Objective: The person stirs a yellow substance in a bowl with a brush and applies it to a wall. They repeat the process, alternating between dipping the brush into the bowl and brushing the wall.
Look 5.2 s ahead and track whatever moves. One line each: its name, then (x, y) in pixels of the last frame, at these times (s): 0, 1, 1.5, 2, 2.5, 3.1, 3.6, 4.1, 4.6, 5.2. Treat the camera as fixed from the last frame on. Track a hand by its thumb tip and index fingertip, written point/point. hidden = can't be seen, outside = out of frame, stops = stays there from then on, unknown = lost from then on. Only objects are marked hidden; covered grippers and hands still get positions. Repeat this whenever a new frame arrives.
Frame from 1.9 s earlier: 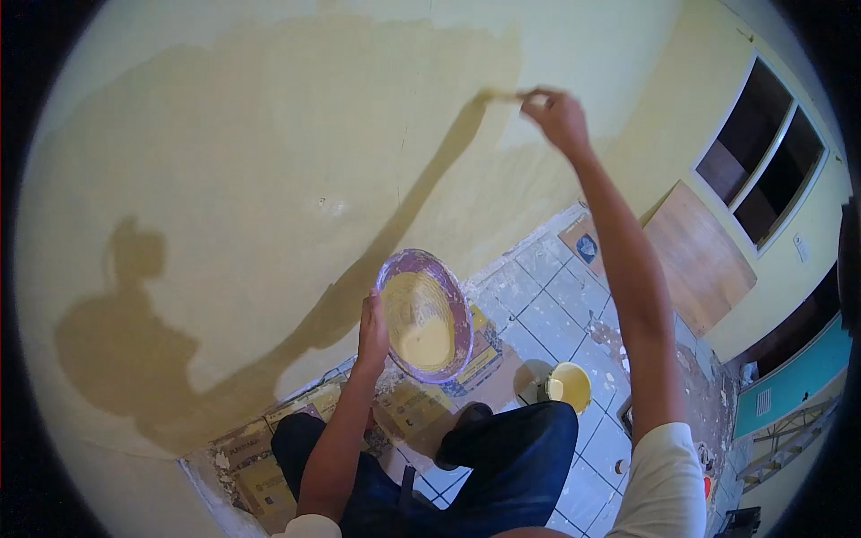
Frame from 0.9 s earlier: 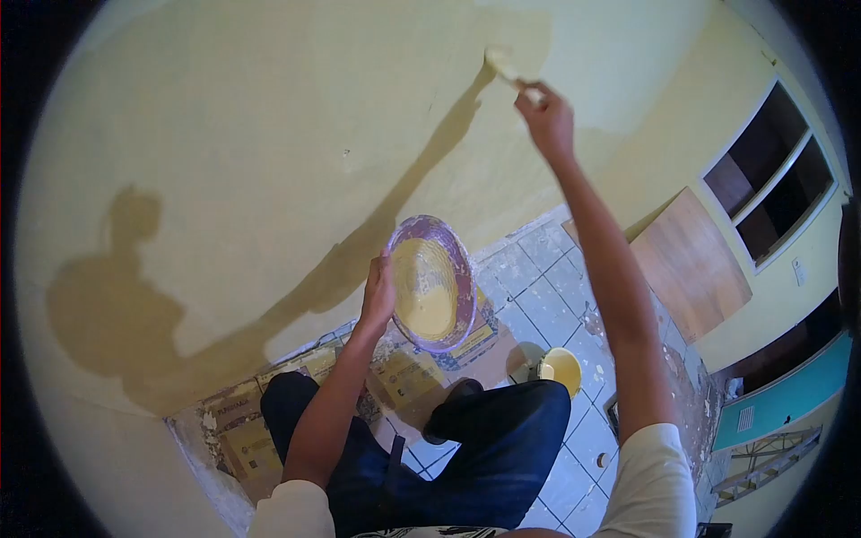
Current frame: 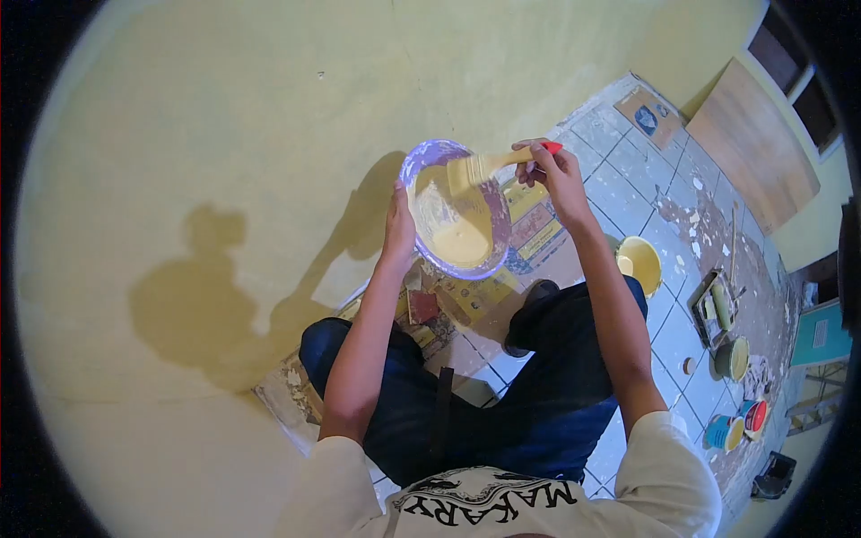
purple plastic bowl: (455, 210) (459, 223) (454, 227) (445, 235) (467, 216) (486, 209) (497, 204) (502, 206) (508, 201) (513, 196)
paintbrush with red-tipped handle: (498, 161) (470, 173) (457, 175) (443, 193) (460, 175) (474, 166) (484, 154) (488, 154) (497, 150) (537, 169)
small dark stool: hidden hidden (479, 423) (485, 411) (530, 372) hidden hidden hidden hidden hidden
left hand: (397, 182)/(410, 184) (405, 191)/(421, 191) (406, 199)/(412, 205) (406, 200)/(405, 212) (423, 190)/(424, 201) (438, 197)/(444, 199) (448, 199)/(453, 194) (453, 202)/(452, 196) (452, 192)/(456, 188) (465, 182)/(475, 194)
right hand: (533, 147)/(516, 150) (590, 370)/(588, 374) (580, 421)/(581, 426) (643, 376)/(645, 385) (649, 319)/(652, 326) (643, 269)/(641, 271) (773, 181)/(803, 173) (798, 247)/(827, 260) (539, 134)/(534, 122) (544, 175)/(538, 162)

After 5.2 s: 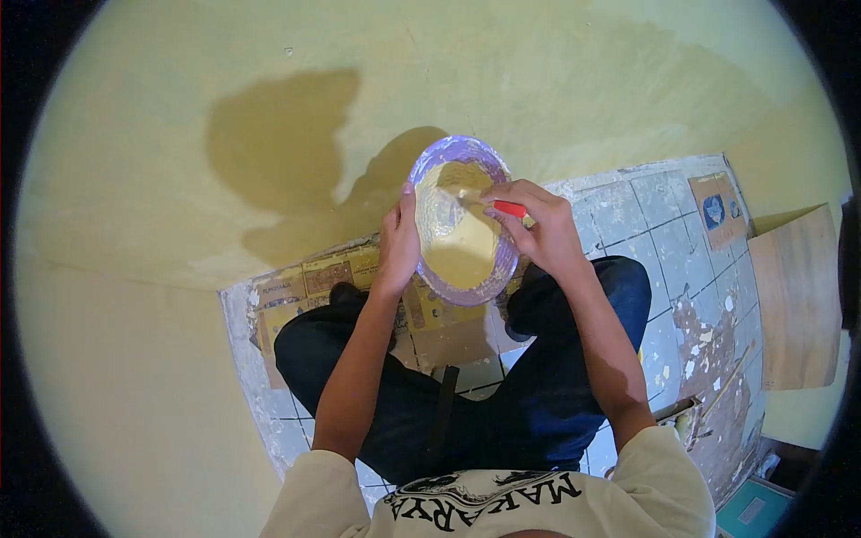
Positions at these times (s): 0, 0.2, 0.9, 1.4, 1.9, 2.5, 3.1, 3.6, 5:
purple plastic bowl: (463, 221) (452, 210) (451, 209) (451, 209) (447, 201) (448, 199) (452, 199) (455, 193) (466, 198)
paintbrush with red-tipped handle: (490, 204) (480, 214) (464, 236) (459, 243) (494, 203) (500, 199) (492, 204) (530, 191) (555, 216)
left hand: (406, 185)/(428, 199) (395, 182)/(427, 195) (389, 183)/(414, 200) (391, 175)/(410, 196) (383, 174)/(411, 191) (390, 174)/(410, 184) (392, 173)/(412, 178) (386, 173)/(408, 171) (383, 184)/(400, 178)
right hand: (496, 215)/(493, 197) (497, 228)/(491, 211) (488, 240)/(470, 227) (489, 247)/(461, 241) (518, 219)/(504, 202) (511, 187)/(517, 184) (502, 195)/(517, 188) (576, 167)/(562, 182) (589, 231)/(588, 218)

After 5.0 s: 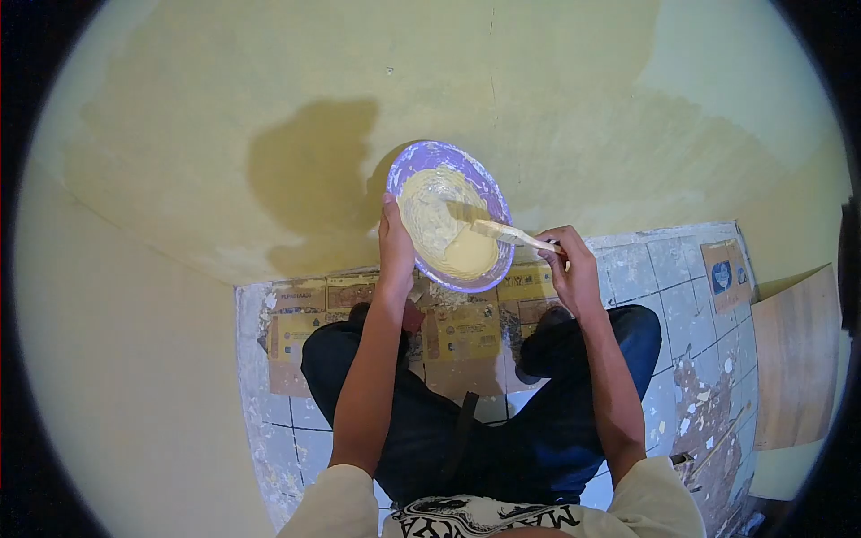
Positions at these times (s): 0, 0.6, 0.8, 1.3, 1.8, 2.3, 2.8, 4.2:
paintbrush with red-tipped handle: (517, 235) (496, 228) (501, 217) (650, 86) outside outside outside (581, 84)
left hand: (386, 195)/(404, 196) (393, 187)/(411, 187) (407, 185)/(419, 186) (395, 190)/(412, 191) (405, 177)/(421, 179) stops
right hand: (545, 250)/(545, 240) (531, 256)/(528, 239) (525, 249)/(525, 227) (658, 115)/(657, 94) outside (627, 18)/(622, 1) (633, 8)/outside (587, 97)/(586, 85)

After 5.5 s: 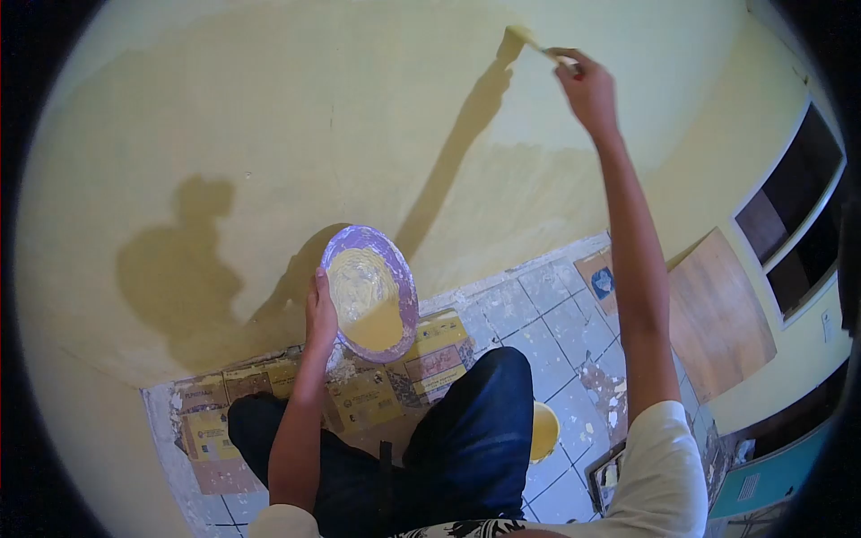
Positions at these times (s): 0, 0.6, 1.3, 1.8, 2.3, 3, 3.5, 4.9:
paintbrush with red-tipped handle: (541, 48) (526, 101) (496, 168) (523, 61) (545, 66) (546, 51) (468, 223) (370, 289)
right hand: (556, 71)/(556, 56) (533, 109)/(536, 98) (500, 180)/(502, 170) (534, 73)/(536, 59) (552, 81)/(553, 73) (559, 68)/(559, 57) (472, 230)/(475, 222) (373, 291)/(377, 282)

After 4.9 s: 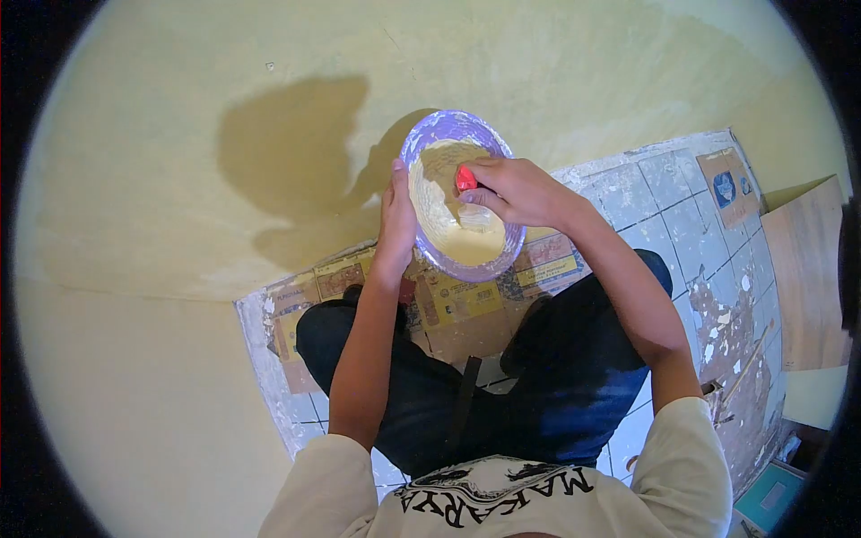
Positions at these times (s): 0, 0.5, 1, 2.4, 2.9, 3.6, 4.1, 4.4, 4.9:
purple plastic bowl: (461, 196) (463, 195) (448, 178) (459, 179) stops
paintbrush with red-tipped handle: (461, 196) (509, 157) (535, 131) (555, 84) hidden (665, 13) hidden (644, 54) hidden
left hand: (397, 162)/(423, 164) (396, 161)/(420, 163) (372, 166)/(396, 161) (382, 167)/(405, 158) (389, 165)/(405, 161) (385, 165)/(408, 163) (384, 165)/(406, 161) stops
right hand: (465, 200)/(472, 186) (522, 128)/(513, 134) (594, 104)/(563, 106) (607, 88)/(591, 105) unknown

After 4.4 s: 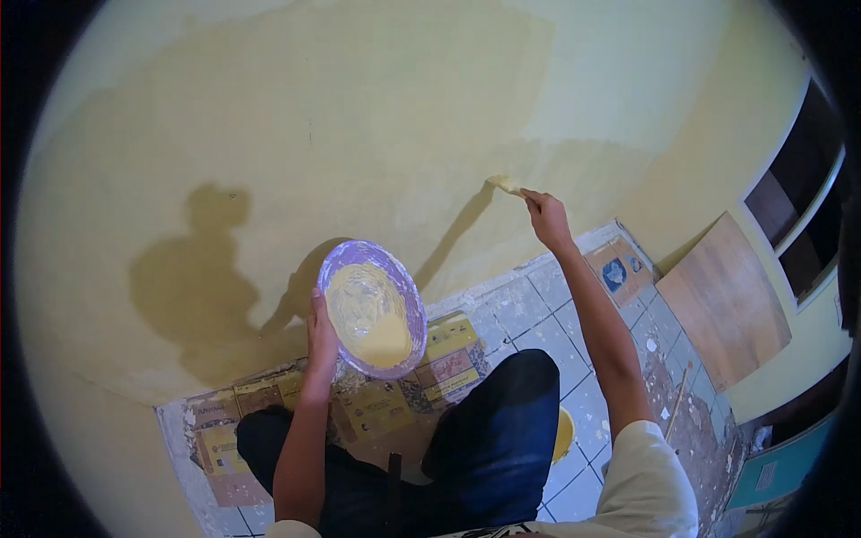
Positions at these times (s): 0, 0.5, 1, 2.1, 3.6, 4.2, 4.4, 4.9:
paintbrush with red-tipped handle: (515, 190) (567, 55) (553, 115) (542, 145) (549, 156) (561, 94) (543, 177) (598, 50)
right hand: (528, 194)/(522, 184) (583, 81)/(583, 61) (565, 129)/(561, 114) (552, 151)/(556, 145) (560, 158)/(559, 145) (568, 116)/(572, 104) (551, 182)/(553, 171) (606, 73)/(608, 64)

